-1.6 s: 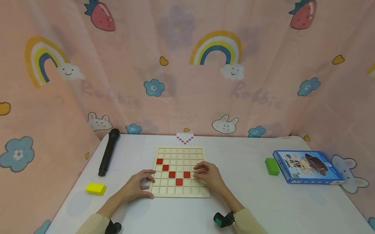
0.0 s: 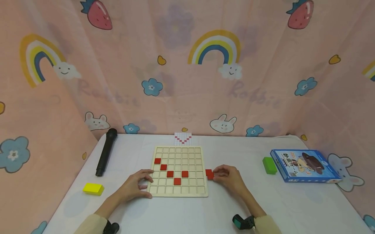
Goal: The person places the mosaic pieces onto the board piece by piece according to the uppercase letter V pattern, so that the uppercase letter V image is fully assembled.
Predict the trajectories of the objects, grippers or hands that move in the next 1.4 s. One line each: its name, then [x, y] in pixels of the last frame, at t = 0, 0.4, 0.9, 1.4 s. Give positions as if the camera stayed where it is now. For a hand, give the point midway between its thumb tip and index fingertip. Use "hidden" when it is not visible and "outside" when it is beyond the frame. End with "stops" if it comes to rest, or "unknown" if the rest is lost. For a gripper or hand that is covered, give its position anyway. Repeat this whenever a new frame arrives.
red square mosaic tile: [210, 176] [206, 171] [200, 168] [195, 167]
right hand: [218, 174] [215, 169] [208, 166] [203, 165]

